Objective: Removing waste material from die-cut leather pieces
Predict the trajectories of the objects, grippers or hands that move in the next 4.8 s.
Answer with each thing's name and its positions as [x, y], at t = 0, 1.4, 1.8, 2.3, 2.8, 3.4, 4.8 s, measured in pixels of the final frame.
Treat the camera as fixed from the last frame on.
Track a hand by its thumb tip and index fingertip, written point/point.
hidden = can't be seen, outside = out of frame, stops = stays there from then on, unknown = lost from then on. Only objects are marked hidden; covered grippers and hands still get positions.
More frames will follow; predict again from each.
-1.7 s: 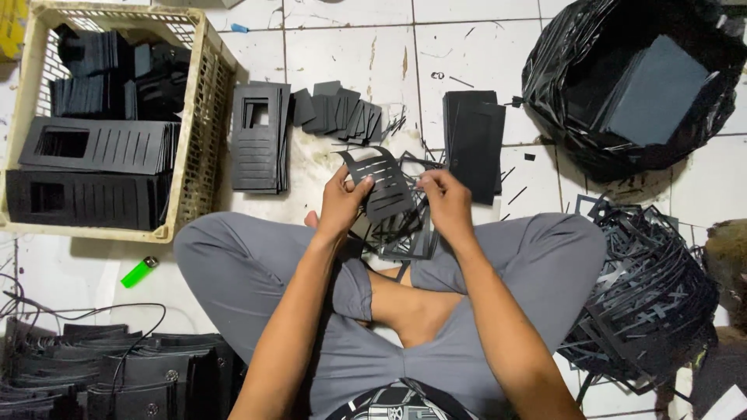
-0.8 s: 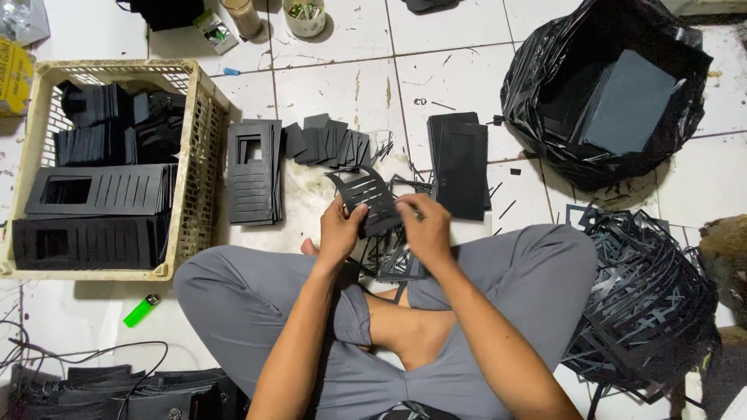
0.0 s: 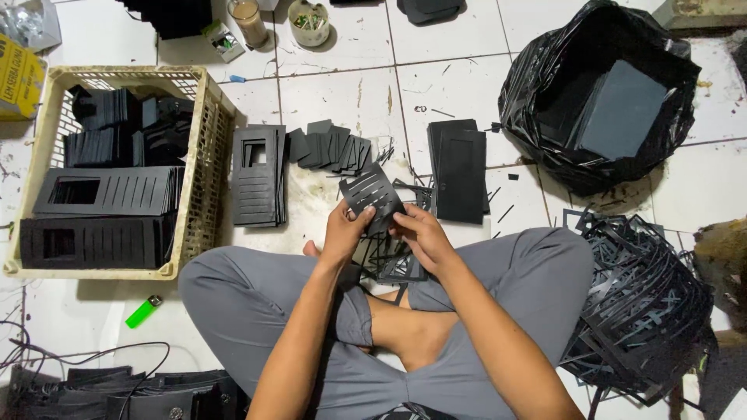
black slotted leather panel with window: [373, 198] [373, 204] [368, 198] [371, 213] [252, 180] [255, 182] [262, 181]
left hand: [372, 208]/[365, 201] [373, 215]/[368, 208] [370, 211]/[366, 203] [371, 218]/[361, 208] [242, 200]/[228, 189] [245, 194]/[221, 185] [314, 196]/[316, 183]
right hand: [395, 215]/[388, 209] [407, 212]/[408, 211] [378, 229]/[378, 213] [425, 202]/[412, 214] [398, 217]/[393, 218] [406, 211]/[402, 211] [484, 195]/[488, 190]

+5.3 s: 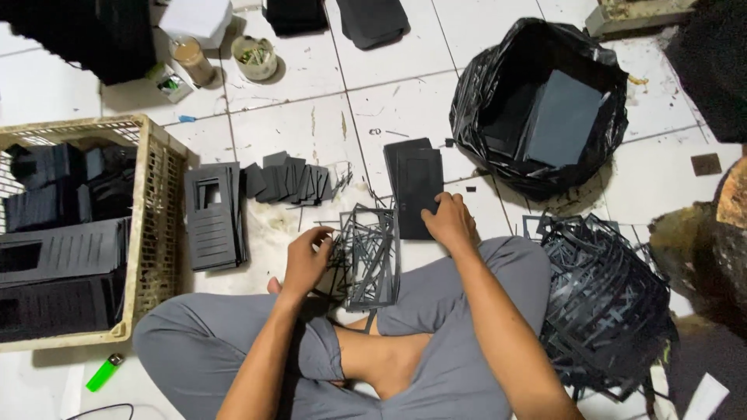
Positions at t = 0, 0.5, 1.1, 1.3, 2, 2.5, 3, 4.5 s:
black slotted leather panel with window: [420, 194] [416, 193] [338, 252] [337, 256] [340, 264] [337, 267] [322, 257] [310, 242]
thin black leather border offcut: hidden hidden hidden hidden hidden [370, 249] [384, 252] [335, 273]
left hand: [328, 242]/[332, 232] [326, 243]/[331, 234] [307, 216]/[326, 221] [313, 227]/[320, 226] [332, 234]/[332, 241] [328, 232]/[330, 242] [293, 217]/[297, 217] [251, 218]/[264, 216]
right hand: [426, 212]/[440, 202] [416, 214]/[441, 202] [339, 279]/[343, 252] [350, 253]/[351, 244] [363, 233]/[360, 233] [384, 218]/[378, 222] [393, 214]/[387, 217] [336, 256]/[335, 247]

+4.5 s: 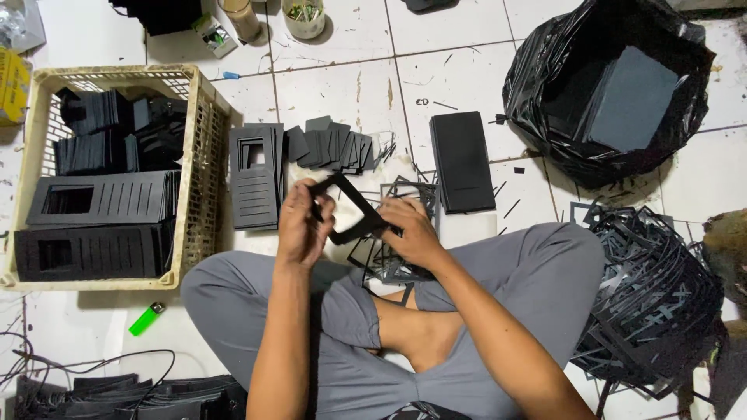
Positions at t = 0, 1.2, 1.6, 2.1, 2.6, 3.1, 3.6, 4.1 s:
black slotted leather panel with window: [354, 215] [353, 199] [320, 184] [386, 211] [383, 210] [381, 214] [379, 208] [379, 214]
thin black leather border offcut: [373, 247] [361, 245] [364, 264] hidden hidden hidden hidden hidden
left hand: [299, 185]/[311, 184] [349, 193]/[338, 175] [312, 181]/[293, 162] [386, 217]/[357, 179] [379, 210]/[378, 209] [380, 213]/[378, 212] [374, 207]/[371, 205] [386, 213]/[379, 213]
right hand: [376, 231]/[375, 222] [370, 243]/[368, 252] [377, 273]/[378, 277] [405, 210]/[399, 198] [396, 217]/[393, 208] [391, 222]/[389, 217] [394, 219]/[391, 215] [390, 224]/[389, 221]

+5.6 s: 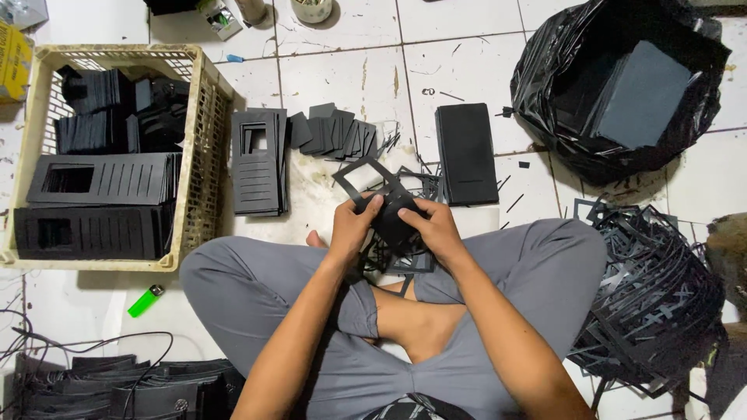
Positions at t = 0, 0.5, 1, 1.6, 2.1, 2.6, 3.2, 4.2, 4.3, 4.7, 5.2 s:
left hand: [381, 197]/[378, 198] [382, 209]/[378, 207] [386, 211]/[382, 208] [387, 206]/[383, 207] [393, 206]/[386, 203] [395, 207]/[388, 207] [382, 199]/[378, 200] stops

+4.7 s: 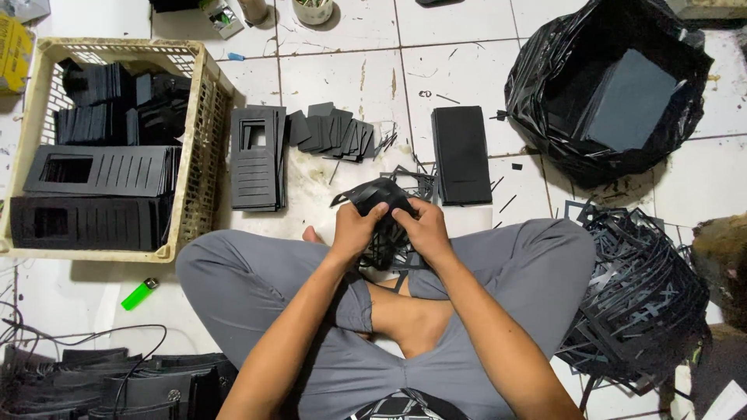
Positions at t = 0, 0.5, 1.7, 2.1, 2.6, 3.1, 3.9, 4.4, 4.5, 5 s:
black slotted leather panel with window: [379, 199] [376, 197] [399, 198] [391, 210] [386, 198] [385, 200] [389, 202] [386, 199] stops
left hand: [387, 206]/[382, 205] [385, 201]/[379, 202] [363, 194]/[375, 202] [379, 200]/[388, 202] [377, 204]/[381, 195] [368, 199]/[375, 191] [381, 209]/[382, 195] [377, 204]/[376, 192] [369, 200]/[372, 193] [371, 191]/[364, 189]
right hand: [394, 212]/[393, 212] [394, 208]/[391, 205] [382, 229]/[373, 218] [400, 211]/[395, 194] [390, 213]/[396, 190] [400, 203]/[397, 198] [396, 203]/[398, 204] [423, 189]/[422, 190] [424, 190]/[425, 193] [396, 206]/[390, 200]

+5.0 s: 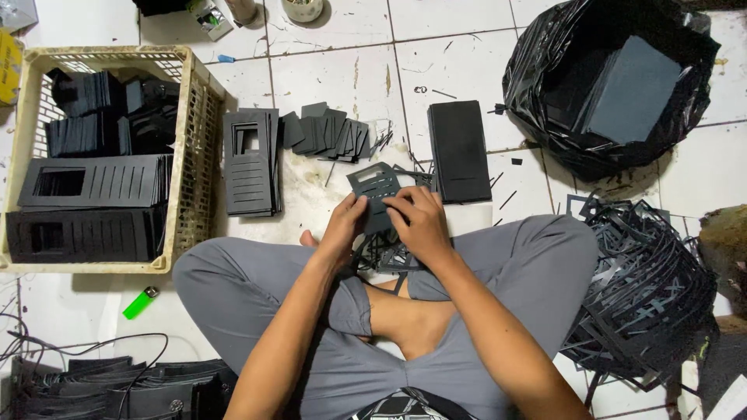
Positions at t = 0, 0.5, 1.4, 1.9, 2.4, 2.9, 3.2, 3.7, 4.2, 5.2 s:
left hand: [363, 193]/[357, 190] [378, 218]/[377, 192] [376, 210]/[374, 190] [375, 207]/[375, 186] [377, 212]/[380, 199] [380, 212]/[375, 188] [376, 211]/[371, 188] [369, 209]/[364, 183] [373, 216]/[362, 185] [368, 206]/[370, 202]
right hand: [389, 208]/[383, 202] [392, 210]/[389, 209] [398, 203]/[394, 194] [389, 206]/[388, 203] [411, 194]/[408, 190] [391, 206]/[388, 198] [389, 205]/[385, 201] [408, 194]/[406, 193] [399, 201]/[402, 177] [397, 210]/[396, 199]

